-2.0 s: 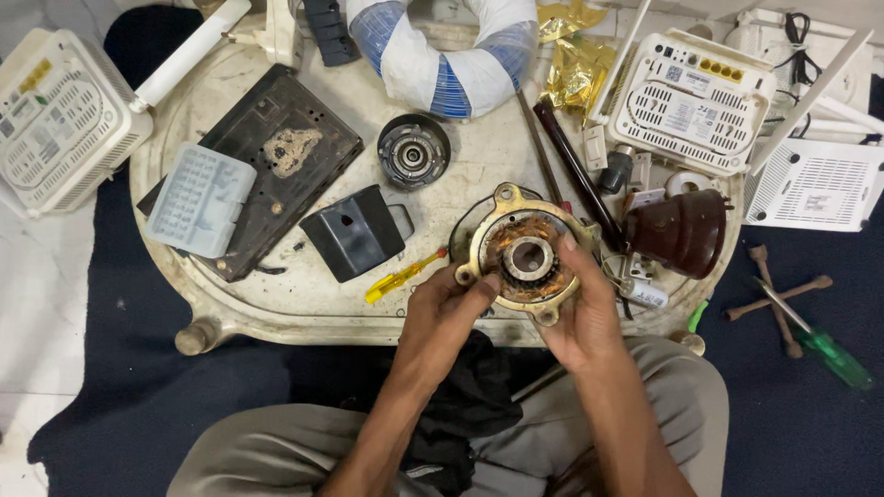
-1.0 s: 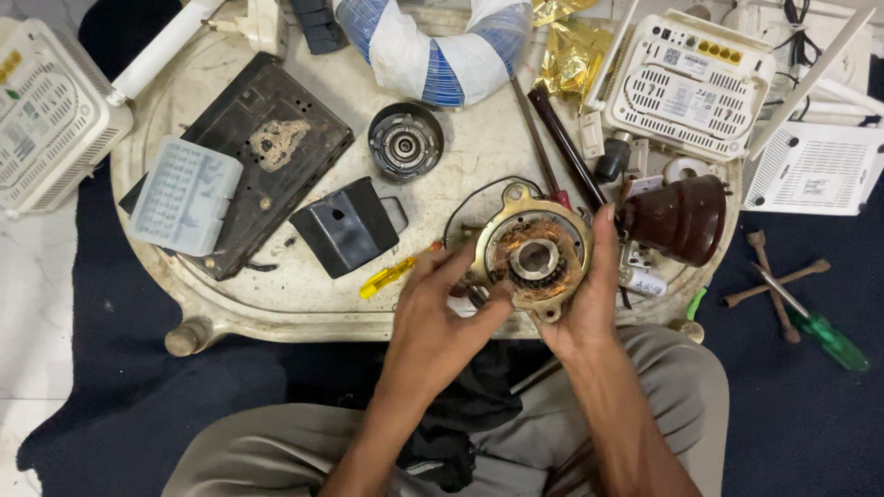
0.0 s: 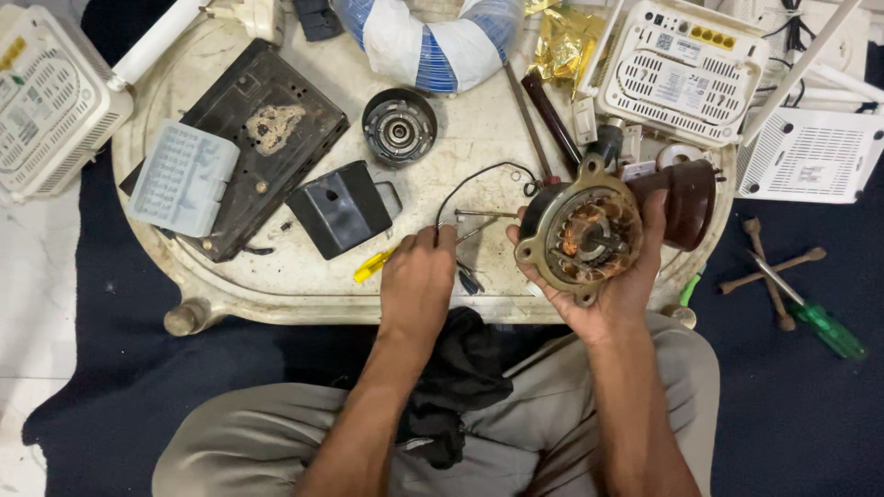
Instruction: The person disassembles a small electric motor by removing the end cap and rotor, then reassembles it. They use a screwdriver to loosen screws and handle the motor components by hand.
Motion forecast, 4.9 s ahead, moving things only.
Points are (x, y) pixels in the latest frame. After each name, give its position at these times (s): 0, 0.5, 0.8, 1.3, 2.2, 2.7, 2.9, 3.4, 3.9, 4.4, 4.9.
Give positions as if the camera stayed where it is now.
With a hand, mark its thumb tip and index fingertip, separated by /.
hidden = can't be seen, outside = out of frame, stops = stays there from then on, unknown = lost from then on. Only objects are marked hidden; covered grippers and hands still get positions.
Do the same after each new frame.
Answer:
small electric motor with copper windings: (586, 236) (551, 258) (550, 295) (612, 333) (601, 323) (578, 313) (557, 305) (516, 303) (519, 298) (521, 293) (505, 288)
long thin metal bolt: (475, 231) (456, 253) (444, 252) (504, 265) (534, 282) (517, 265) (498, 254) (467, 244) (469, 232) (472, 226) (469, 221)
left hand: (439, 258)/(444, 243) (441, 255)/(442, 229) (420, 223)/(403, 200) (454, 247)/(434, 221) (481, 265)/(459, 246) (482, 257)/(466, 242) (480, 253)/(464, 230) (446, 233)/(446, 230) (434, 234)/(454, 222) (485, 285)/(470, 222) (471, 264)/(468, 217)
right hand: (669, 193)/(556, 186) (631, 209)/(543, 203) (632, 241)/(518, 252) (629, 249)/(558, 288) (634, 253)/(537, 269) (608, 239)/(506, 240) (609, 234)/(505, 231) (577, 234)/(496, 235) (570, 230)/(485, 225) (574, 228)/(487, 218) (538, 234)/(477, 222)

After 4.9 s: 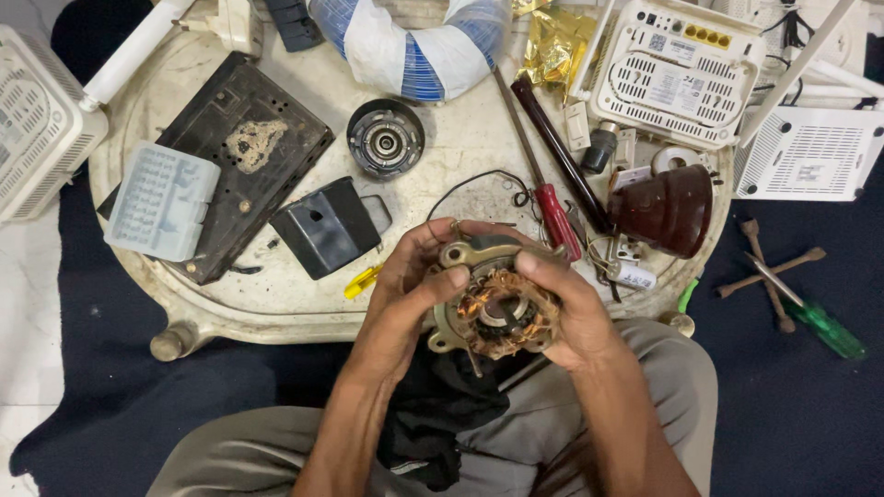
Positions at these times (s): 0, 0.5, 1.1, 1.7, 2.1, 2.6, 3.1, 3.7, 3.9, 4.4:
small electric motor with copper windings: (497, 300) (485, 291) (484, 297) (474, 279) (484, 281) (598, 251) (581, 254) (554, 258) (528, 268) (514, 278)
long thin metal bolt: (490, 222) (490, 222) (490, 222) (490, 222) (490, 222) (490, 222) (491, 229) (449, 234) (428, 246) (411, 245)
left hand: (461, 277)/(457, 225) (445, 251)/(453, 233) (445, 241)/(453, 230) (432, 231)/(454, 238) (428, 227)/(449, 221) (417, 232)/(420, 218) (470, 242)/(467, 232) (451, 244)/(450, 221) (414, 240)/(403, 217) (371, 253)/(349, 232)
right hand: (529, 246)/(468, 231) (511, 245)/(455, 237) (511, 246)/(467, 241) (502, 235)/(469, 234) (516, 244)/(487, 246) (664, 226)/(610, 192) (649, 230)/(594, 196) (612, 229)/(571, 215) (583, 238)/(544, 222) (501, 311)/(517, 235)

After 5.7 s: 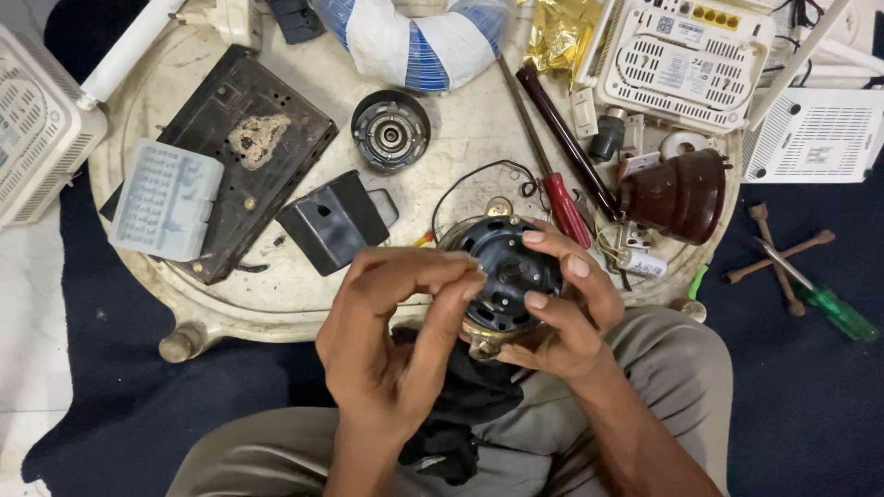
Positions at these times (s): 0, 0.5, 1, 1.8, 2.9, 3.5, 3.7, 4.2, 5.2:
small electric motor with copper windings: (503, 276) (502, 263) (491, 259) (479, 257) (476, 257) (473, 258) (473, 257) (470, 256) (486, 258)
long thin metal bolt: (482, 272) (553, 311) (550, 300) hidden hidden hidden hidden hidden hidden
left hand: (470, 280)/(444, 263) (529, 334)/(518, 303) (528, 333)/(527, 300) (506, 347)/(525, 294) (519, 331)/(539, 287) (506, 312)/(513, 275) (513, 324)/(529, 278) (509, 317)/(520, 274) (516, 319)/(524, 280)
right hand: (470, 344)/(532, 293) (467, 314)/(532, 284) (483, 285)/(531, 251) (471, 309)/(513, 249) (471, 296)/(495, 263) (452, 311)/(492, 261) (457, 313)/(494, 264) (448, 327)/(487, 266) (461, 308)/(508, 271)

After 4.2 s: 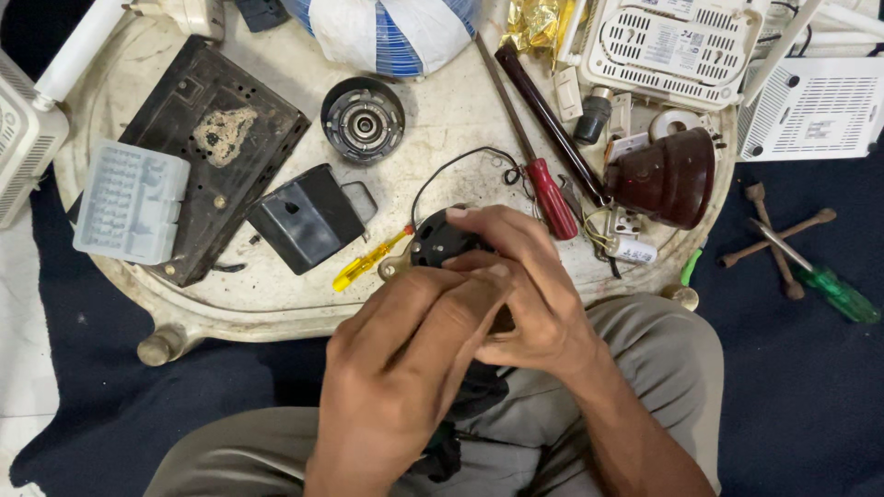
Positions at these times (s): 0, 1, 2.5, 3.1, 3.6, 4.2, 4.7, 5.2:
small electric motor with copper windings: (452, 248) (468, 250) (477, 267) (479, 258) (490, 250) (510, 252) (536, 268) (527, 255)
long thin metal bolt: hidden hidden (524, 202) hidden hidden (441, 160) stops
left hand: (488, 314)/(497, 271) (494, 317)/(500, 276) (420, 244)/(452, 206) (433, 221)/(446, 195) (394, 211)/(437, 202) (414, 226)/(445, 211) (452, 255)/(411, 193) (445, 246)/(453, 233)
right hand: (430, 323)/(469, 259) (444, 302)/(492, 264) (498, 281)/(517, 159) (528, 207)/(487, 202) (562, 189)/(491, 193) (585, 185)/(497, 193) (628, 202)/(527, 193) (625, 187)/(505, 182)

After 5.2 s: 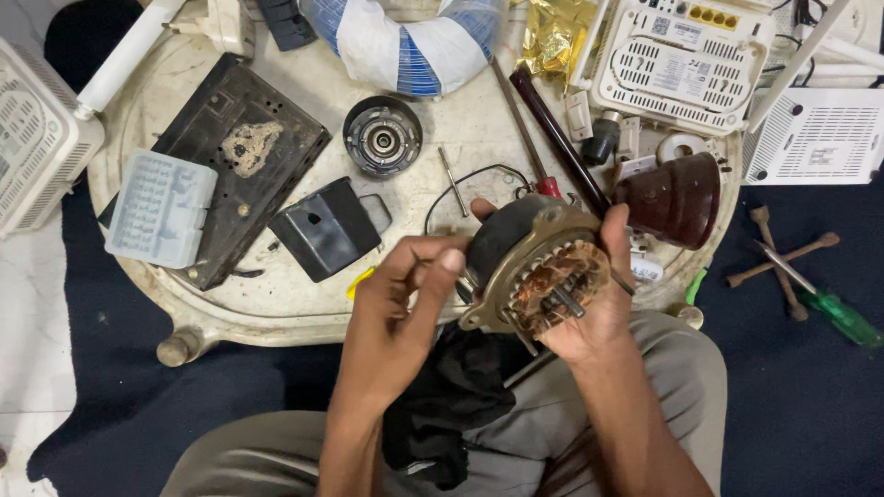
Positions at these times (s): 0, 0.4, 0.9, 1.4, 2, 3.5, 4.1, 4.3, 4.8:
small electric motor with copper windings: (536, 271) (536, 249) (520, 235) (537, 232) (531, 234) (508, 236) (530, 232) (537, 240) (555, 237)
left hand: (457, 261)/(464, 248) (484, 269)/(477, 232) (467, 246)/(465, 234) (413, 224)/(421, 204) (532, 278)/(503, 192) (506, 264)/(503, 229) (424, 227)/(431, 193) (462, 238)/(479, 218) (458, 233)/(466, 231)
right hand: (630, 208)/(516, 201) (606, 193)/(535, 196) (583, 206)/(534, 200) (598, 207)/(546, 200) (586, 211)/(547, 203) (592, 223)/(533, 198) (611, 212)/(540, 201) (619, 214)/(540, 204) (634, 216)/(549, 202)

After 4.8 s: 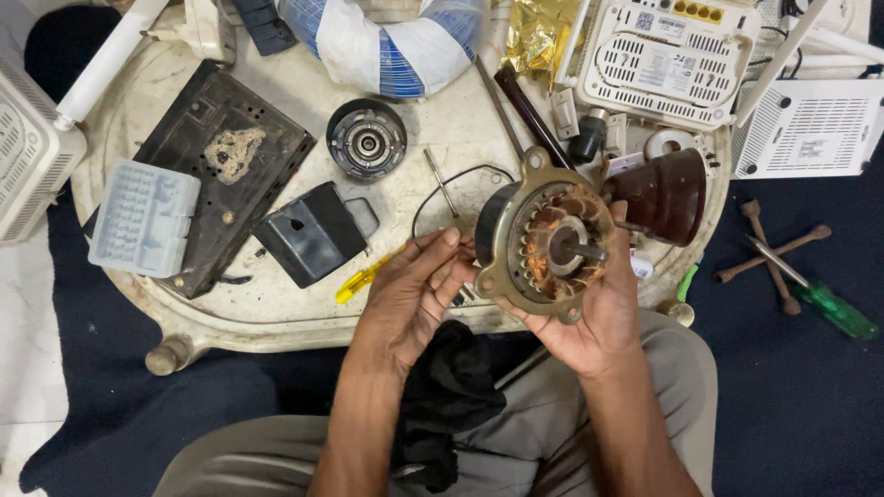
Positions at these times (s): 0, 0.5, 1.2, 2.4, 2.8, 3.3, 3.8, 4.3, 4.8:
small electric motor with copper windings: (546, 240) (536, 242) (502, 245) (504, 245) (505, 240) (542, 218) (548, 222) (531, 256) (534, 269)
long thin metal bolt: (441, 182) (441, 182) (441, 182) (441, 182) (441, 182) (441, 182) (434, 204) (428, 226) (453, 233)
left hand: (448, 238)/(456, 235) (452, 246)/(454, 245) (453, 241)/(459, 239) (448, 243)/(453, 237) (447, 239)/(465, 242) (422, 212)/(419, 186) (458, 227)/(465, 206) (412, 220)/(395, 199) (422, 230)/(410, 225)
right hand: (623, 217)/(538, 204) (617, 214)/(540, 207) (575, 215)/(521, 215) (577, 214)/(509, 215) (580, 221)/(513, 216) (625, 208)/(545, 189) (628, 213)/(545, 196) (605, 212)/(524, 205) (597, 208)/(508, 209)

